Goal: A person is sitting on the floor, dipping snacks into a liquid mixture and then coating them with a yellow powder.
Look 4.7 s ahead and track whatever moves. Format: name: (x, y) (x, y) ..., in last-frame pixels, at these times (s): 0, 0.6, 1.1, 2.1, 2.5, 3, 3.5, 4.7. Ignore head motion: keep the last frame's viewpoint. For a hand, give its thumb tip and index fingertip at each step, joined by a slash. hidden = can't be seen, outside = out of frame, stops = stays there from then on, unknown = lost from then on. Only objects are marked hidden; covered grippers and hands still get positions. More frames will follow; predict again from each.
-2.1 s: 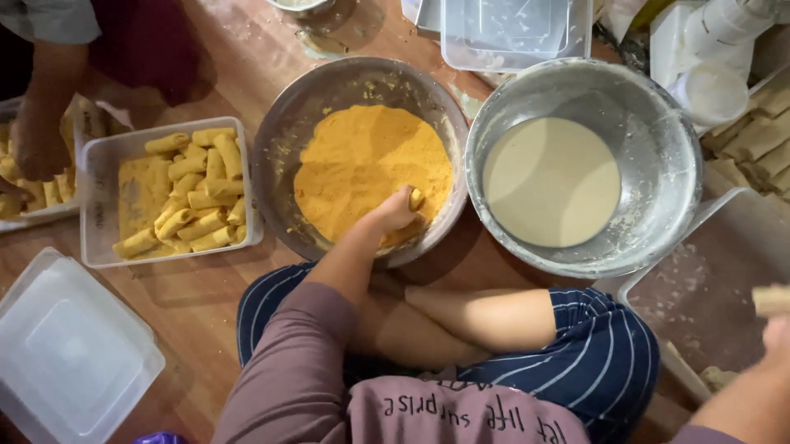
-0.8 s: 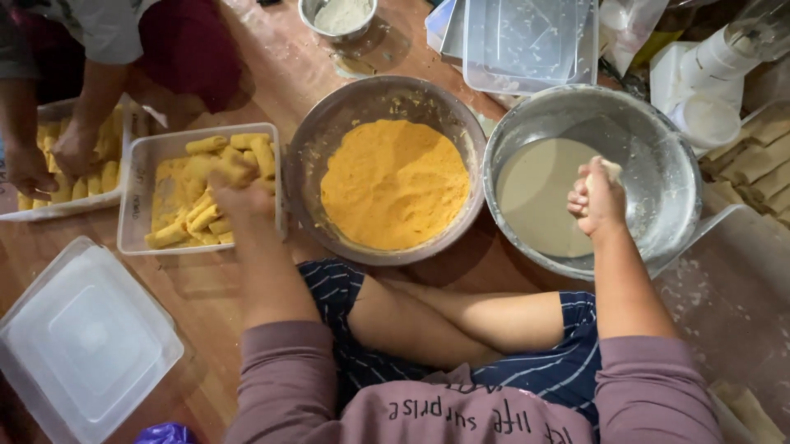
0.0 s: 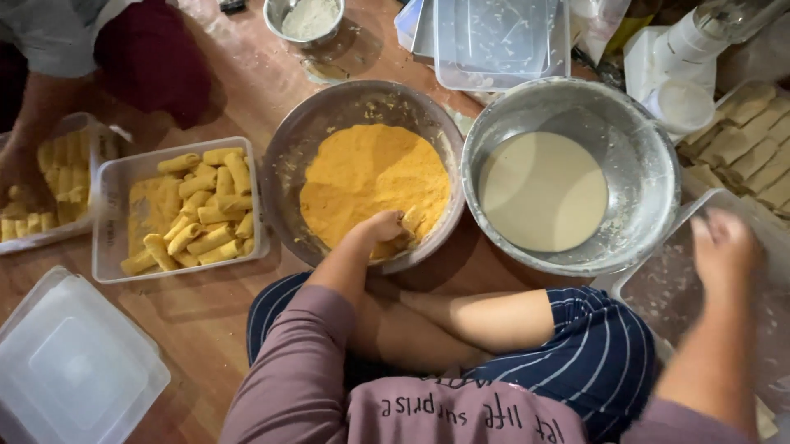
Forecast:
rolled snack: (410, 222) (409, 220) (412, 213) (413, 214) (221, 170) hidden hidden hidden
rolled snack: hidden (719, 375) (722, 382) (567, 194) (561, 185) (560, 146) (413, 214) (408, 217)
left hand: (406, 236)/(404, 228) (400, 232)/(396, 228) (408, 231)/(394, 217) (405, 226)/(402, 216) (214, 164)/(223, 164) (424, 225)/(421, 208) (417, 230)/(408, 224) (412, 186)/(410, 185)
right hand: (691, 233)/(706, 226) (721, 387)/(742, 388) (720, 392)/(740, 395) (570, 196)/(576, 185) (556, 174)/(557, 175) (541, 154)/(552, 127) (511, 174)/(504, 167) (766, 311)/(758, 298)

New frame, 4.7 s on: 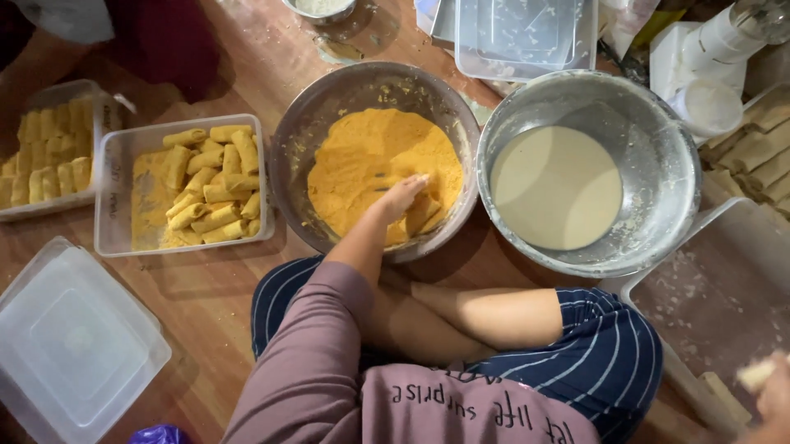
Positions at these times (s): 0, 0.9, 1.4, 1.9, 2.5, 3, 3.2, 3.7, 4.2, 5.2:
rolled snack: (420, 210) (372, 150) (240, 167) hidden hidden hidden hidden hidden hidden hidden
rolled snack: (759, 372) (554, 182) (583, 174) (441, 205) (425, 207) (432, 218) (425, 212) (437, 206) (431, 188) (242, 141)
rolled snack: hidden hidden hidden hidden hidden hidden hidden (709, 397) (710, 390) (554, 189)
left hand: (425, 179)/(423, 178) (380, 156)/(377, 152) (263, 148)/(260, 151) (415, 196)/(416, 207) (430, 199)/(420, 192) (425, 204)/(407, 196) (409, 191)/(391, 190) (431, 219)/(423, 210) (433, 203)/(434, 193) (245, 146)/(238, 137)
right hand: (783, 324)/(775, 310) (553, 175)/(560, 171) (587, 142)/(577, 162) (457, 201)/(453, 193) (735, 345)/(757, 346) (716, 416)/(725, 423) (712, 406)/(740, 409) (717, 419)/(718, 420) (717, 398)/(716, 399) (556, 196)/(563, 182)

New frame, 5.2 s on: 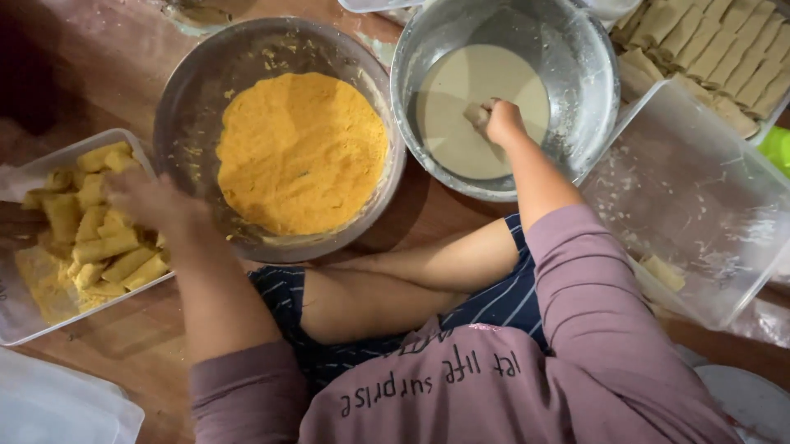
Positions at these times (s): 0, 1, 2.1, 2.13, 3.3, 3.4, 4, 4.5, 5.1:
rolled snack: (478, 117) (380, 166) (384, 172) (383, 175) (94, 214) (86, 215) hidden hidden hidden
rolled snack: (663, 273) (663, 273) (680, 279) (680, 279) (446, 121) (451, 117) (356, 154) (365, 167) (366, 163)
left hand: (124, 171)/(115, 164) (345, 187)/(347, 191) (380, 192)/(373, 178) (376, 190)/(377, 173) (118, 188)/(105, 195) (201, 144)/(203, 131) (353, 177)/(350, 184) (352, 160)/(343, 162) (350, 147)/(342, 154)
right hand: (481, 124)/(484, 107) (398, 163)/(384, 145) (698, 291)/(691, 277) (694, 291)/(690, 277) (468, 106)/(472, 103) (473, 96)/(473, 89) (403, 151)/(389, 127) (671, 156)/(674, 152) (649, 258)/(650, 258)

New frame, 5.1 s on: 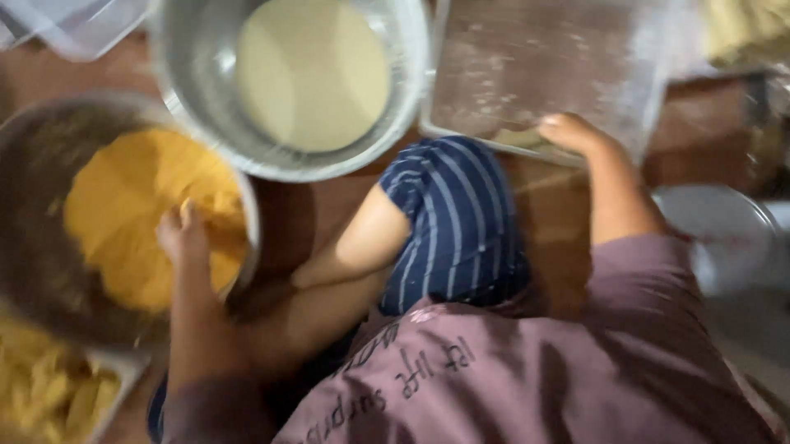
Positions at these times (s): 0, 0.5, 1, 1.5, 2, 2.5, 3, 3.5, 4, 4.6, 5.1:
rolled snack: (215, 212) (231, 207) (219, 222) (210, 228) (203, 211) (42, 368) hidden hidden hidden hidden hidden
rolled snack: (523, 137) (498, 94) (243, 57) (305, 100) (235, 108) (209, 124) (202, 204) (195, 204) (207, 206) (203, 212) (195, 196)
left hand: (191, 203)/(192, 213) (241, 226)/(235, 227) (217, 223)/(215, 212) (204, 218)/(215, 231) (219, 215)/(204, 213) (20, 367)/(43, 346) (201, 214)/(216, 214) (218, 215)/(199, 212) (219, 209)/(210, 213) (166, 205)/(175, 190) (216, 205)/(205, 204)
right hand: (535, 132)/(540, 128) (517, 82)/(513, 81) (276, 25)/(265, 14) (309, 80)/(307, 70) (238, 69)/(245, 88) (223, 124)/(214, 75) (240, 98)/(227, 97) (573, 109)/(577, 112) (543, 171)/(544, 146) (510, 123)/(515, 125) (376, 12)/outside

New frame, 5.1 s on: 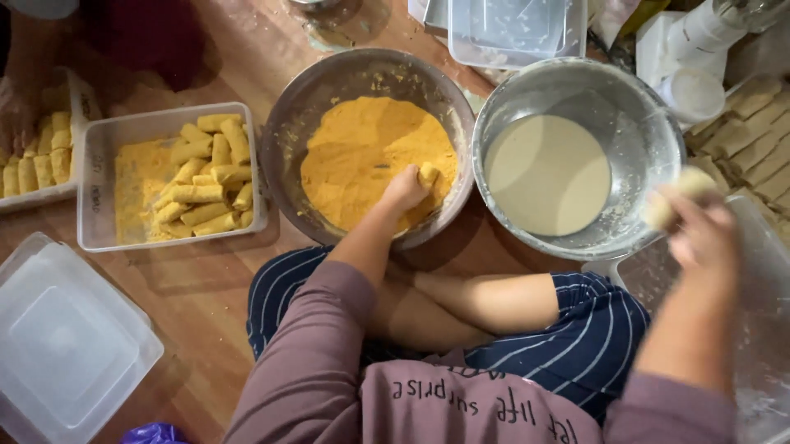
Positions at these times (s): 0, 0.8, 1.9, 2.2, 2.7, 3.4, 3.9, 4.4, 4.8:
rolled snack: (427, 175) (379, 153) hidden hidden hidden hidden hidden hidden hidden
rolled snack: (676, 200) (584, 172) (440, 201) (417, 175) (412, 220) (408, 214) (419, 209) (399, 172) (191, 154)
rolled snack: hidden hidden hidden hidden hidden hidden (625, 194) (553, 188) (577, 164)
left hand: (426, 191)/(418, 183) (386, 144)/(387, 147) (421, 204)/(412, 206) (418, 197)/(414, 180) (412, 225)/(406, 223) (417, 221)/(407, 218) (430, 203)/(415, 191) (410, 178)/(402, 171) (209, 137)/(187, 154)
right hand: (676, 205)/(684, 195) (583, 156)/(582, 157) (460, 189)/(455, 179) (632, 175)/(634, 166) (696, 410)/(693, 386) (676, 369)/(677, 366) (628, 192)/(639, 182) (556, 197)/(556, 184) (580, 142)/(574, 148)

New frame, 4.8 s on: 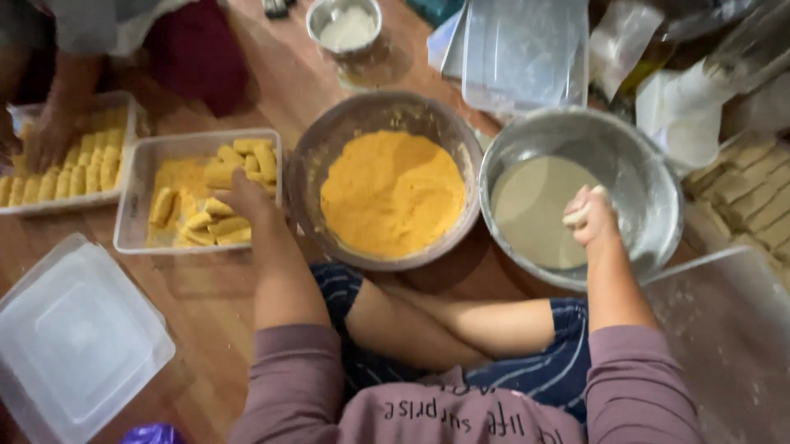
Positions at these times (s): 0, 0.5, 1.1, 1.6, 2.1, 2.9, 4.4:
rolled snack: (585, 207) (474, 208) (417, 211) (420, 216) (421, 231) (434, 232) (416, 234)
left hand: (247, 163)/(226, 177) (421, 255)/(407, 243) (422, 225)/(412, 220) (417, 232)/(409, 223) (420, 245)/(413, 236) (437, 231)/(434, 239) (416, 237)/(413, 235)
right hand: (587, 187)/(581, 192) (477, 218)/(478, 196) (584, 223)/(582, 215) (583, 219)/(581, 213) (579, 221)/(576, 216) (573, 221)/(570, 216) (565, 218)/(562, 215)

